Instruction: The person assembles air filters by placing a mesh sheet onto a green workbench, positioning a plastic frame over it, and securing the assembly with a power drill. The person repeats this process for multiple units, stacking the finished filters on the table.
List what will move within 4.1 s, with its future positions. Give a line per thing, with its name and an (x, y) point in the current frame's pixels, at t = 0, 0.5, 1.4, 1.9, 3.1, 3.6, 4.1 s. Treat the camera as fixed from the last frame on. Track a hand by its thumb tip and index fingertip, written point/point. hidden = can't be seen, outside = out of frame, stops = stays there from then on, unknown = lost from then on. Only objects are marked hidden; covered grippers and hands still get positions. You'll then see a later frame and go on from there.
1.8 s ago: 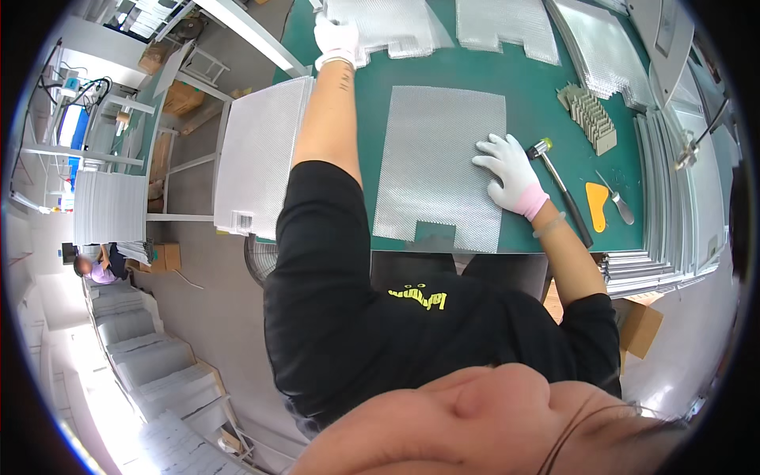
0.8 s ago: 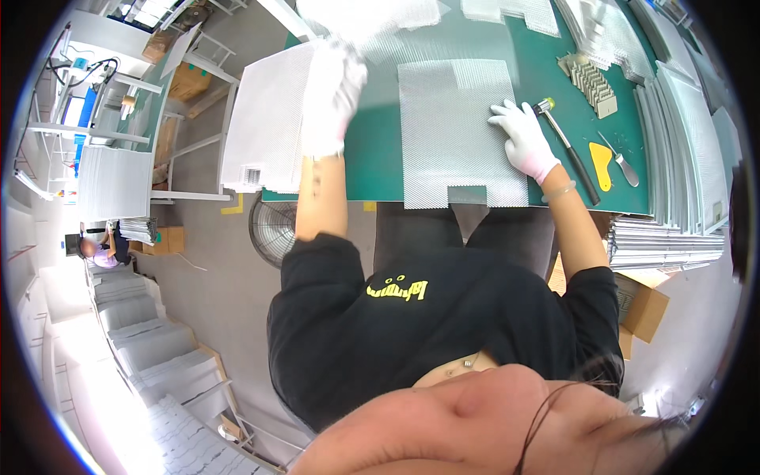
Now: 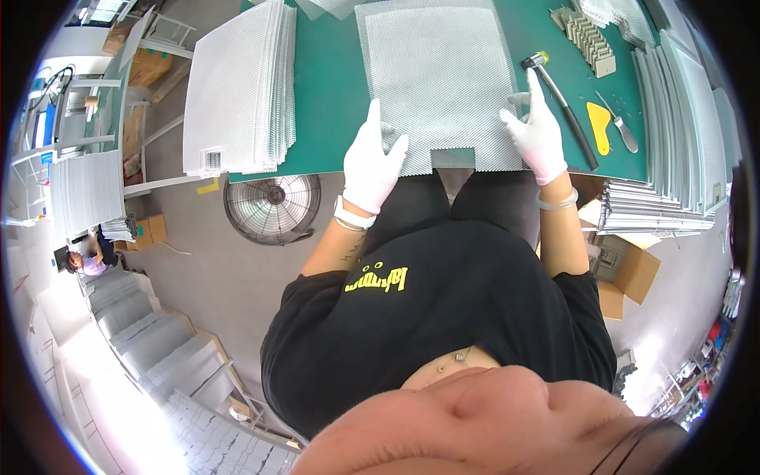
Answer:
notched metal mesh sheet: (442, 83) (441, 89) (444, 67) stops
left hand: (404, 142)/(373, 102) (407, 145)/(381, 109) (405, 124)/(393, 85) (410, 127)/(398, 86) unknown
right hand: (504, 117)/(532, 71) (501, 121)/(514, 86) outside outside outside outside (569, 21)/outside

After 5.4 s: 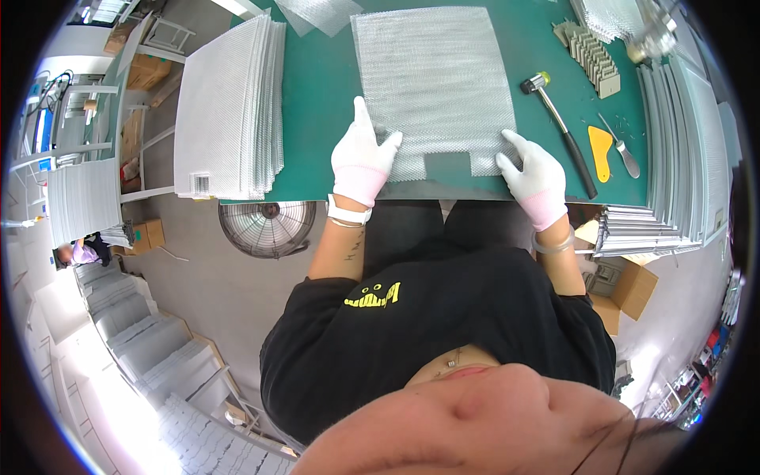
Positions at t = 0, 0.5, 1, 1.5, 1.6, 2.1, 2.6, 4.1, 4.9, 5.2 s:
notched metal mesh sheet: (323, 9) (323, 9) outside (380, 17) (407, 52) (435, 86) (434, 94) (434, 94) (447, 85) (447, 85)
left hand: (402, 137)/(356, 101) (361, 43)/(324, 28) outside (287, 95)/(272, 42) (333, 157)/(323, 102) (403, 144)/(349, 102) (398, 139)/(366, 103) (397, 139)/(369, 106) (402, 136)/(382, 99) (402, 121)/(380, 81)
right hand: (502, 156)/(507, 134) (507, 161)/(510, 129) (501, 163)/(506, 130) (547, 165)/(547, 115) (582, 155)/(550, 105) (512, 132)/(538, 86) (504, 132)/(515, 99) (496, 134)/(504, 103) (564, 33)/(573, 22) (590, 4)/(608, 7)

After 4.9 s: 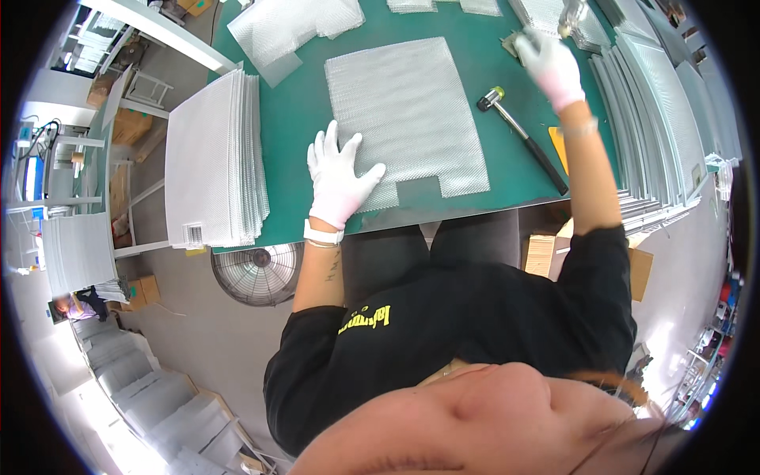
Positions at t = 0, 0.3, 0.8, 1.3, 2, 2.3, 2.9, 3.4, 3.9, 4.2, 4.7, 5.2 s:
notched metal mesh sheet: (552, 14) (552, 14) outside outside outside (426, 40) (405, 114) (404, 124) (404, 122) (408, 122) (408, 160) (412, 152)
gray-green plastic latch: (568, 87) (568, 87) (568, 87) (568, 87) (568, 87) (568, 87) (568, 87) (568, 87) (568, 87) (568, 87) (567, 103) (432, 234)
left hand: (379, 169)/(356, 137) (376, 155)/(352, 120) (374, 171)/(349, 135) (376, 180)/(352, 146) (394, 186)/(390, 153) (402, 151)/(396, 112) (385, 169)/(349, 133) (385, 167)/(353, 136) (386, 167)/(353, 136) (379, 164)/(365, 125) (416, 275)/(418, 253) (397, 225)/(413, 223)
right hand: (518, 46)/(526, 33) (544, 10)/(562, 9) (544, 2)/outside outside outside (468, 125)/(507, 66) (482, 166)/(506, 114) (471, 157)/(487, 118) (474, 153)/(481, 130) (569, 82)/(564, 61) (560, 110)/(562, 101) (441, 234)/(429, 224)

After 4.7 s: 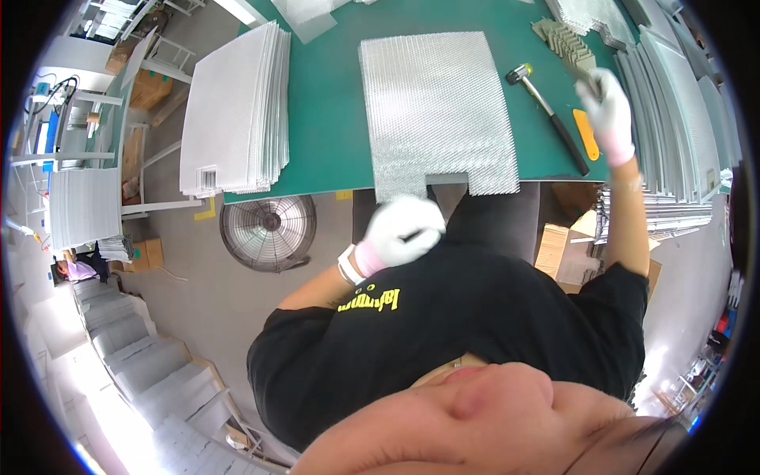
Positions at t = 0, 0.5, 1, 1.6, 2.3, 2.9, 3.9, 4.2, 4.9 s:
notched metal mesh sheet: (437, 110) (438, 112) (436, 116) (436, 116) (445, 120) (439, 128) (435, 143) (438, 154) (448, 133)
gray-green plastic latch: (587, 83) (450, 202) (448, 201) (452, 198) (474, 201) (480, 193) (479, 206) (482, 221) (461, 200)
left hand: (434, 239)/(436, 216) (415, 190)/(431, 191) (436, 195)/(448, 204) (426, 196)/(448, 193) (474, 166)/(482, 125) (475, 171)/(477, 130) (469, 188)/(474, 150) (469, 206)/(478, 170) (355, 97)/(360, 83)
right hand: (580, 91)/(582, 81) (459, 202)/(446, 193) (454, 201)/(447, 204) (477, 189)/(470, 194) (483, 191)/(467, 194) (488, 181)/(473, 184) (485, 190)/(476, 191) (484, 201)/(478, 202) (502, 135)/(519, 111)

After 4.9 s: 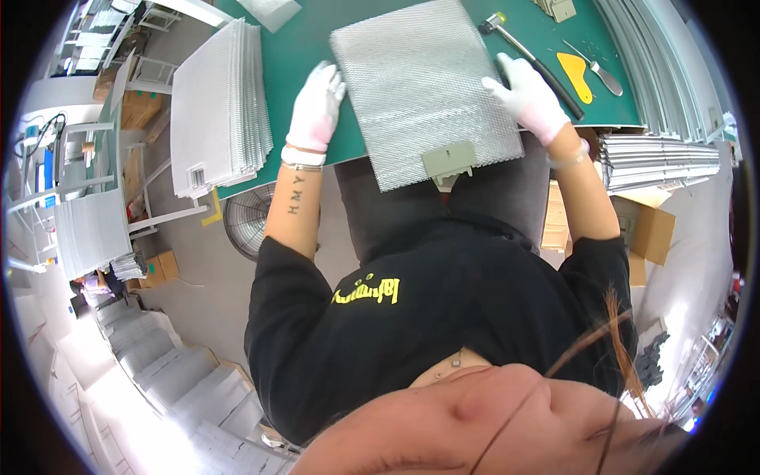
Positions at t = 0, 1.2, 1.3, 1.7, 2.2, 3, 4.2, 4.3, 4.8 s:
notched metal mesh sheet: (425, 95) (395, 40) (395, 40) (395, 40) (395, 40) (395, 40) (395, 40) (383, 33) (385, 24)
gray-green plastic latch: (449, 160) (393, 94) (393, 94) (393, 94) (393, 94) (393, 94) (393, 94) (387, 85) (392, 70)
bendable metal frame strip: hidden (637, 176) (637, 174) (640, 182) (638, 170) (456, 190) (499, 199) stops
left hand: (326, 77)/(330, 63) (433, 144)/(445, 121) (459, 184)/(477, 169) (505, 202)/(512, 193) (482, 193)/(488, 184) (262, 148)/(316, 139) (453, 95)/(457, 87) (462, 79)/(463, 72) (477, 70)/(473, 65)
right hand: (481, 87)/(496, 62) (615, 178)/(613, 188) (620, 181)/(615, 189) (644, 186)/(638, 197) (616, 165)/(613, 166) (665, 192)/(658, 179) (490, 129)/(492, 97) (489, 118)/(488, 88) (483, 117)/(483, 89)

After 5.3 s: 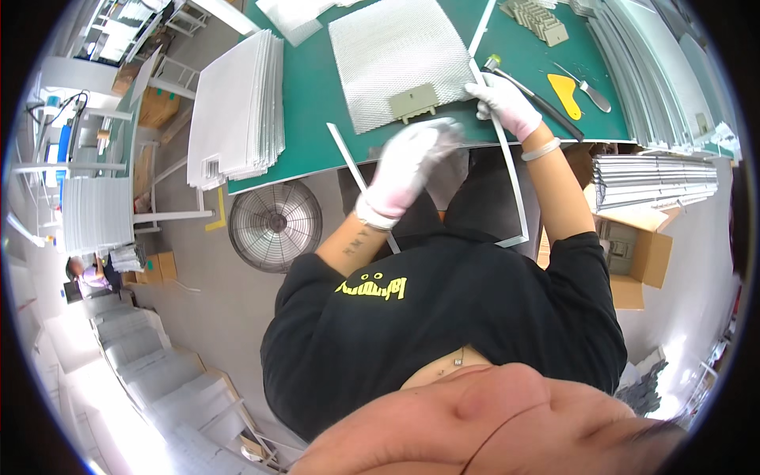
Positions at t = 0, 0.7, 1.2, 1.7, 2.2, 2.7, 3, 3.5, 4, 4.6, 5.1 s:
notched metal mesh sheet: (401, 57) (437, 48) (390, 41) outside outside outside outside (390, 28) (400, 51) (389, 29) (395, 36)
gray-green plastic latch: (413, 101) (449, 95) (418, 125) (349, 111) (387, 5) (400, 76) (404, 86) (405, 100) (408, 111) (400, 96) (399, 96)
bendable metal frame strip: (520, 220) (522, 246) (515, 227) (410, 214) (398, 122) (407, 117) (402, 116) (398, 111) (401, 115) (396, 100) (393, 99)
left hand: (423, 128)/(435, 120) (376, 114)/(349, 78) (324, 158)/(321, 140) (255, 164)/(246, 153) (284, 32)/(274, 17) (341, 91)/(331, 73) (285, 63)/(274, 68) (302, 89)/(291, 96) (315, 109)/(303, 95) (264, 57)/(245, 47) (277, 57)/(254, 54)
right hand: (466, 84)/(465, 86) (517, 90)/(512, 87) (503, 109)/(490, 90) (444, 73)/(429, 43) outside (469, 54)/(464, 35) (497, 1)/(515, 14) (504, 33)/(503, 17) (498, 61)/(493, 39) outside outside/(529, 27)

